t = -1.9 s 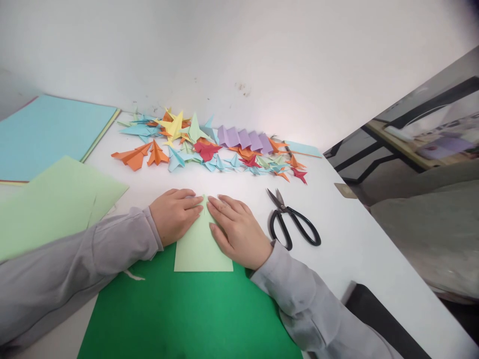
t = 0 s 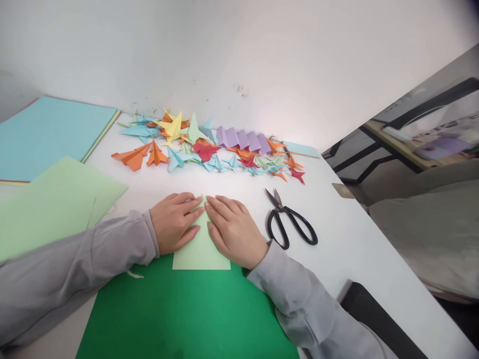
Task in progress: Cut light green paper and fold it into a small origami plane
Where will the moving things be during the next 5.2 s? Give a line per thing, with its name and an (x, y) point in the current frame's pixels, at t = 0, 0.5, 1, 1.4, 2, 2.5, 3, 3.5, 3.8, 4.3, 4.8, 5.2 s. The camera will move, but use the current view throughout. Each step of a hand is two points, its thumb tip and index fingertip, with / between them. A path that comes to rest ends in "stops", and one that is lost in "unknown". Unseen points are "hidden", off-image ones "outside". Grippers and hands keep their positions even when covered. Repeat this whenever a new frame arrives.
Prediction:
left hand: (198, 224)/(206, 210) (199, 224)/(207, 210) (200, 226)/(203, 213) (198, 225)/(202, 213) (201, 228)/(204, 211) (201, 227)/(203, 209) (198, 226)/(201, 212) (198, 226)/(199, 216) (199, 226)/(204, 210) (194, 236)/(201, 222) (191, 225)/(195, 209) (193, 231)/(198, 217)
right hand: (209, 223)/(203, 205) (210, 223)/(202, 205) (203, 215)/(201, 199) (202, 212)/(201, 197) (222, 230)/(219, 218) (201, 203)/(199, 195) (199, 207)/(198, 195) stops

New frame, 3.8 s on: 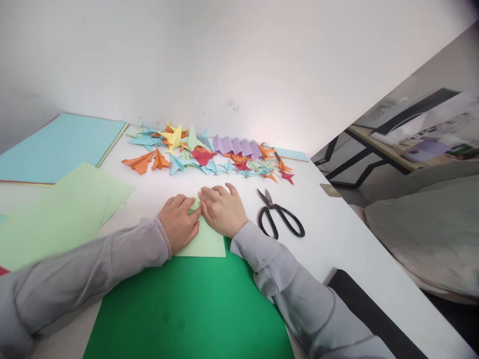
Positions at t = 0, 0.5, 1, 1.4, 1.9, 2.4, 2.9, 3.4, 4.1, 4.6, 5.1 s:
small light green folded paper: (201, 230) (202, 230) (200, 230) (202, 231) (202, 232) (203, 231) (202, 232) (202, 230) (196, 242) (202, 249) (204, 232)
left hand: (199, 220)/(203, 207) (194, 228)/(200, 217) (192, 219)/(195, 206) (194, 224)/(198, 214) (195, 224)/(198, 214) (197, 224)/(197, 213) (197, 226)/(195, 215) (195, 217)/(195, 203) (201, 206)/(200, 211) (197, 211)/(191, 221) (187, 205)/(184, 215)
right hand: (201, 202)/(197, 195) (202, 202)/(198, 195) (200, 205)/(197, 195) (201, 205)/(198, 195) (204, 205)/(198, 195) (202, 205)/(198, 196) (202, 205)/(197, 196) (198, 205)/(198, 189) (205, 203)/(207, 203) (203, 208)/(206, 210) (216, 195)/(219, 198)

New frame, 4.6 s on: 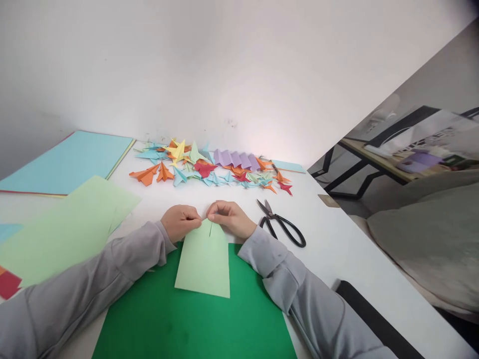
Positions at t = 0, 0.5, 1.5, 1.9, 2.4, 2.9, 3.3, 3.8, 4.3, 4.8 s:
small light green folded paper: (205, 258) (207, 241) (182, 268) (183, 269) (199, 252) (206, 270) (208, 267) (207, 249) (210, 252) (207, 265)
left hand: (201, 221)/(194, 230) (191, 214)/(188, 224) (201, 229)/(191, 235) (202, 230)/(194, 237) (204, 216)/(195, 225) (205, 220)/(197, 227) (203, 218)/(197, 226) (196, 206)/(187, 216) (197, 203)/(189, 220) (202, 217)/(188, 225)
right hand: (206, 218)/(209, 219) (218, 205)/(221, 207) (211, 219)/(210, 224) (207, 230)/(211, 232) (209, 219)/(215, 225) (203, 226)/(210, 231) (206, 225)/(207, 230) (220, 220)/(219, 224) (204, 220)/(212, 230) (216, 206)/(221, 230)

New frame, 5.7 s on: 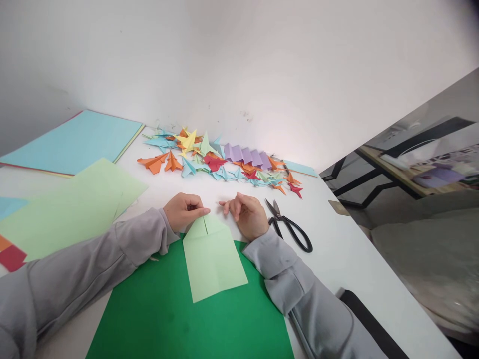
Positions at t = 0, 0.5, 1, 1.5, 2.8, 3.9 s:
small light green folded paper: (213, 258) (212, 242) (209, 238) (213, 239) (214, 240) (208, 240)
left hand: (210, 210)/(196, 217) (207, 196)/(195, 208) (208, 199)/(200, 206) (200, 213)/(207, 214) (206, 221)/(210, 217) (206, 219)/(212, 210)
right hand: (237, 192)/(239, 216) (214, 213)/(215, 214) (216, 208)/(227, 225) (219, 211)/(223, 220) (226, 214)/(228, 224) (211, 235)/(209, 216)

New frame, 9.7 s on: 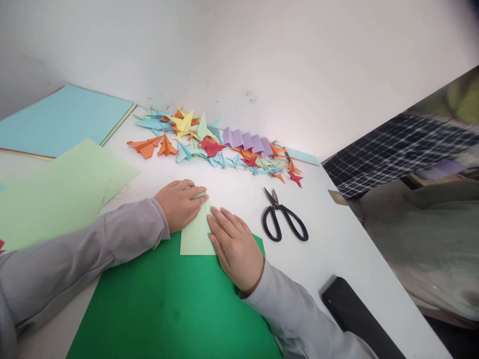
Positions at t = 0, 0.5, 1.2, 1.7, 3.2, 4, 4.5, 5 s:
left hand: (200, 206)/(207, 198) (201, 208)/(208, 198) (192, 226)/(208, 213) (194, 227)/(208, 213) (193, 224)/(206, 214) (189, 214)/(203, 212) (208, 210)/(208, 197) (211, 211)/(207, 196)
right hand: (212, 234)/(205, 217) (211, 234)/(204, 217) (211, 234)/(204, 217) (212, 234)/(206, 219) (205, 227)/(209, 213) (211, 216)/(207, 208) (204, 211)/(199, 200) (207, 211)/(199, 202)

